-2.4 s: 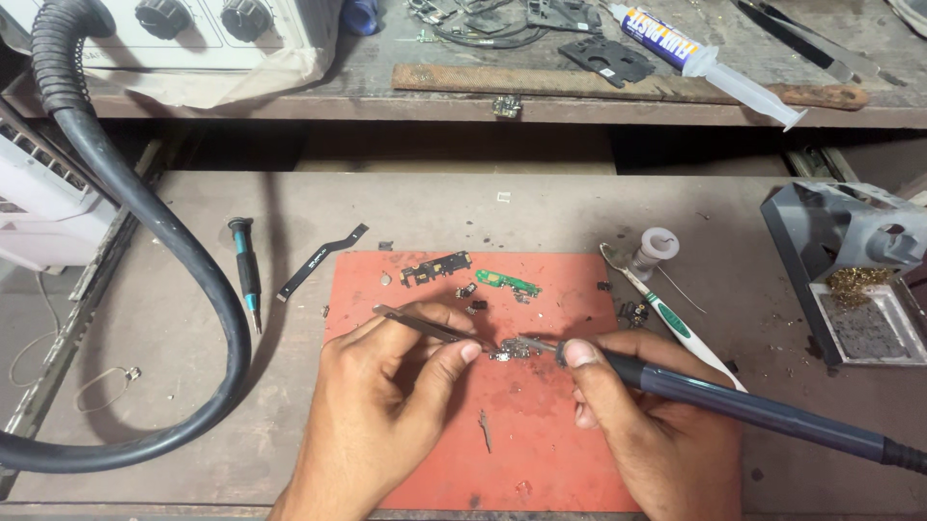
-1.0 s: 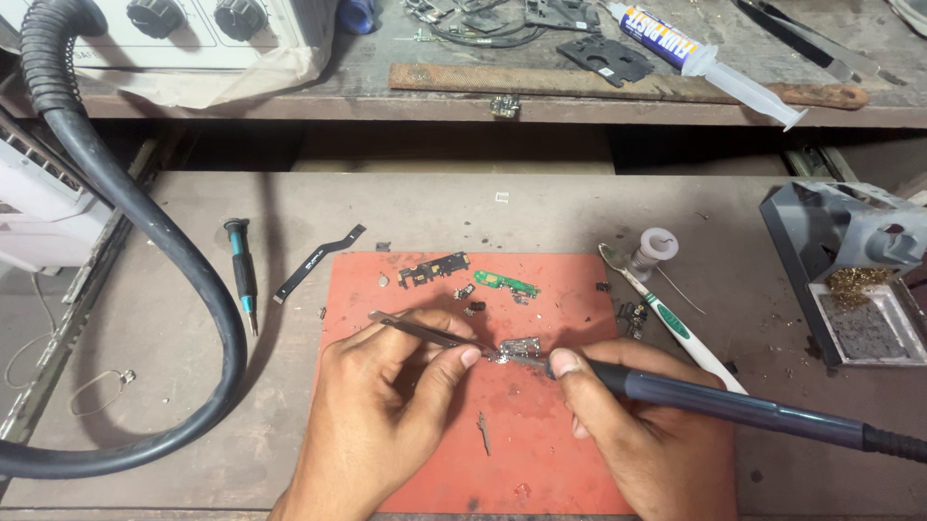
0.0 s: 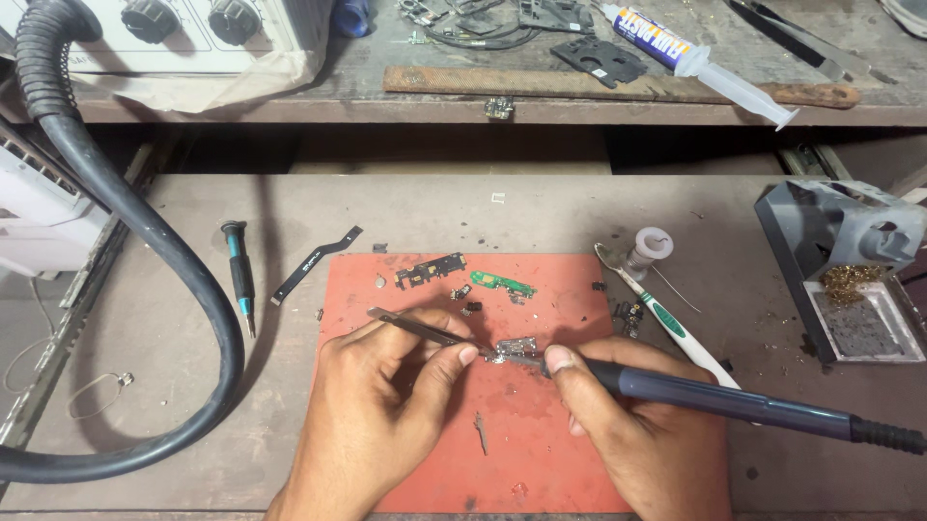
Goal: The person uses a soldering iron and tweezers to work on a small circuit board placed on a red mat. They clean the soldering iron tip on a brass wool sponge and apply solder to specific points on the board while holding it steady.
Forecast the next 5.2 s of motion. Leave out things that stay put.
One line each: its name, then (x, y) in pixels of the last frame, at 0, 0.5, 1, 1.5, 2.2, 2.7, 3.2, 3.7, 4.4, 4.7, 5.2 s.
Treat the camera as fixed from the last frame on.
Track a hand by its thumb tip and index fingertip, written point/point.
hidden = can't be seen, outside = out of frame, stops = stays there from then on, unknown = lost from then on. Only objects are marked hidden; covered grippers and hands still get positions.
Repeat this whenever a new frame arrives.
dark blue soldering iron: (695, 395) (696, 394) (726, 397) outside outside outside outside stops
dark metal tweezers: (426, 331) (429, 330) (433, 315) (622, 250) (669, 234) stops
left hand: (460, 350)/(460, 339) (463, 348)/(463, 337) (472, 335)/(469, 321) (666, 283)/(666, 264) (704, 268)/(696, 250) (705, 265)/(699, 246) (701, 263)/(693, 245) stops
right hand: (557, 352)/(559, 371) (558, 355)/(560, 374) (585, 348)/(579, 356) (854, 334)/(849, 312) (823, 327)/(815, 312) (822, 329)/(813, 310) (819, 328)/(811, 313) stops

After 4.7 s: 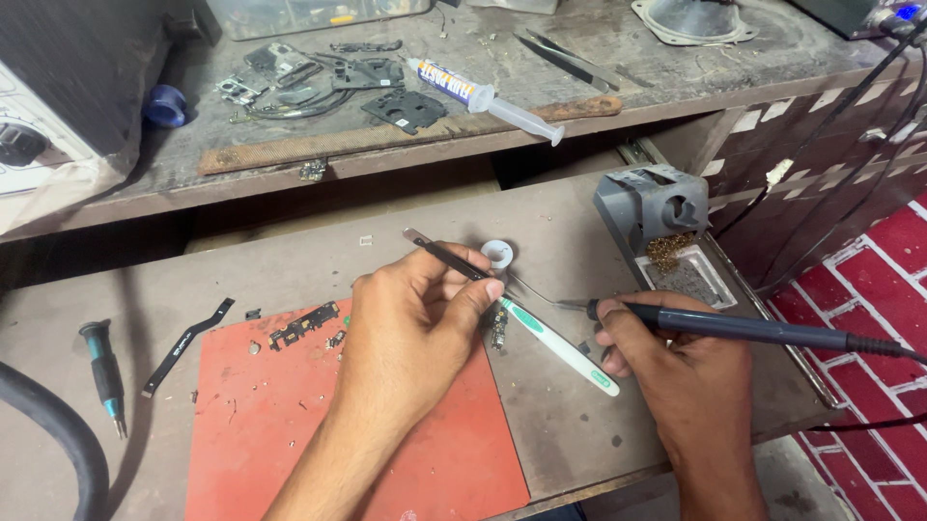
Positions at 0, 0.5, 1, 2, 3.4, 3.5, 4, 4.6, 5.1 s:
dark blue soldering iron: (717, 324) (716, 327) (737, 343) (541, 402) (523, 420) (523, 419) (520, 433) (519, 442) (517, 443)
dark metal tweezers: (459, 262) (459, 262) (434, 264) (272, 401) (271, 397) (273, 395) (271, 393) (276, 393) (273, 401)
left hand: (487, 286)/(486, 269) (487, 286)/(486, 269) (474, 287)/(474, 267) (307, 413)/(307, 397) (303, 408)/(305, 394) (306, 408)/(308, 396) (306, 406)/(308, 391) (310, 409)/(310, 389) (303, 407)/(308, 395)
right hand: (613, 314)/(607, 301) (610, 312)/(606, 298) (629, 315)/(624, 303) (433, 405)/(430, 388) (422, 424)/(418, 404) (427, 424)/(423, 404) (430, 432)/(422, 404) (430, 437)/(421, 406) (426, 433)/(418, 393)

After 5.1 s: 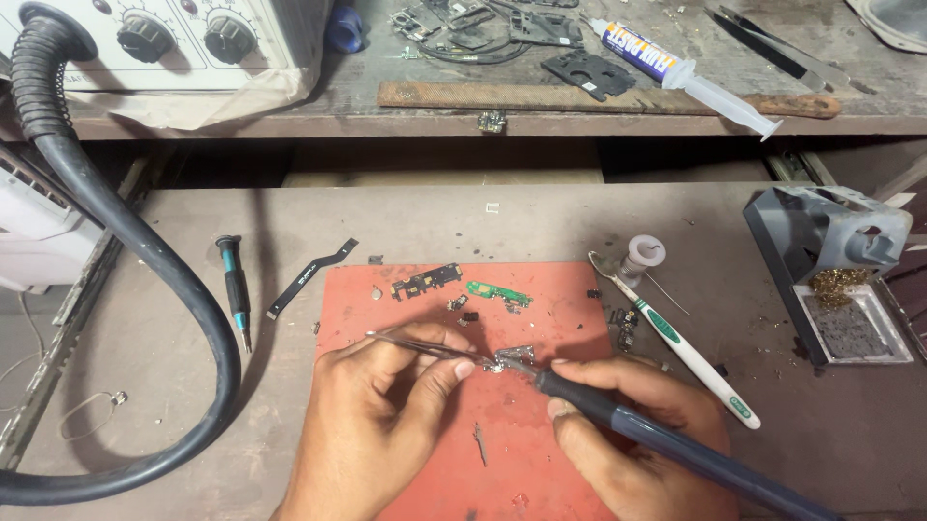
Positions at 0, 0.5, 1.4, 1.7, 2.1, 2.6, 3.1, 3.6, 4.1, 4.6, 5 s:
dark blue soldering iron: (675, 450) (654, 462) (618, 464) (613, 463) (560, 466) (556, 466) (554, 467) (555, 469) (557, 468) (558, 467) (565, 466)
right hand: (563, 416)/(560, 372) (581, 432)/(585, 389) (566, 436)/(569, 390) (561, 435)/(569, 392) (539, 451)/(555, 412) (539, 456)/(555, 415) (537, 464)/(551, 422) (538, 460)/(549, 420) (536, 461)/(548, 419) (538, 458)/(547, 415) (542, 453)/(553, 415)

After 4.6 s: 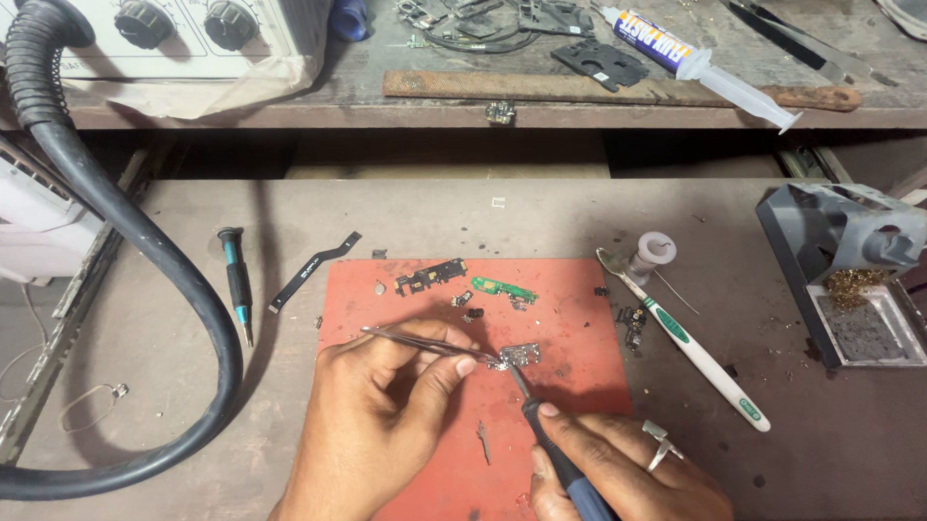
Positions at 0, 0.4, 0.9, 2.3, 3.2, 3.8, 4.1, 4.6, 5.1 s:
dark blue soldering iron: (563, 465) (571, 464) (568, 465) (570, 464) (568, 463) (581, 463) (582, 463) (659, 455) (654, 454)
right hand: (542, 455)/(553, 412) (547, 450)/(559, 412) (545, 449)/(556, 412) (547, 448)/(563, 415) (543, 444)/(560, 415) (556, 447)/(572, 411) (560, 450)/(574, 413) (591, 423)/(583, 386) (586, 427)/(583, 390)

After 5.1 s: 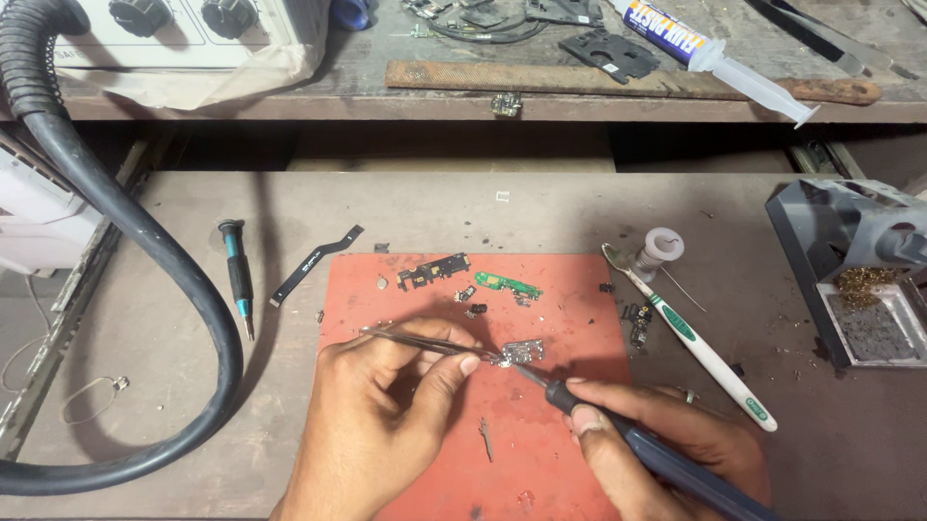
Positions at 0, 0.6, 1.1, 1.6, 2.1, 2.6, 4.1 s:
dark blue soldering iron: (659, 453) (673, 450) (692, 437) stops
dark metal tweezers: (426, 343) (428, 347) (431, 351) (433, 359) (428, 353) (436, 352) (385, 321)
tiny silver connector: (501, 362) (503, 361) (502, 361) (504, 362) (504, 361) (500, 360) (452, 325)
left hand: (459, 359)/(464, 339) (459, 361)/(464, 348) (465, 362)/(465, 347) (473, 368)/(466, 351) (466, 364)/(463, 353) (468, 367)/(465, 349) (413, 326)/(408, 306)
right hand: (590, 425)/(587, 388) (592, 418)/(581, 386) (596, 406)/(592, 384) (600, 408)/(594, 383) (608, 404)/(591, 379) (610, 402)/(601, 377) (610, 396)/(596, 366)

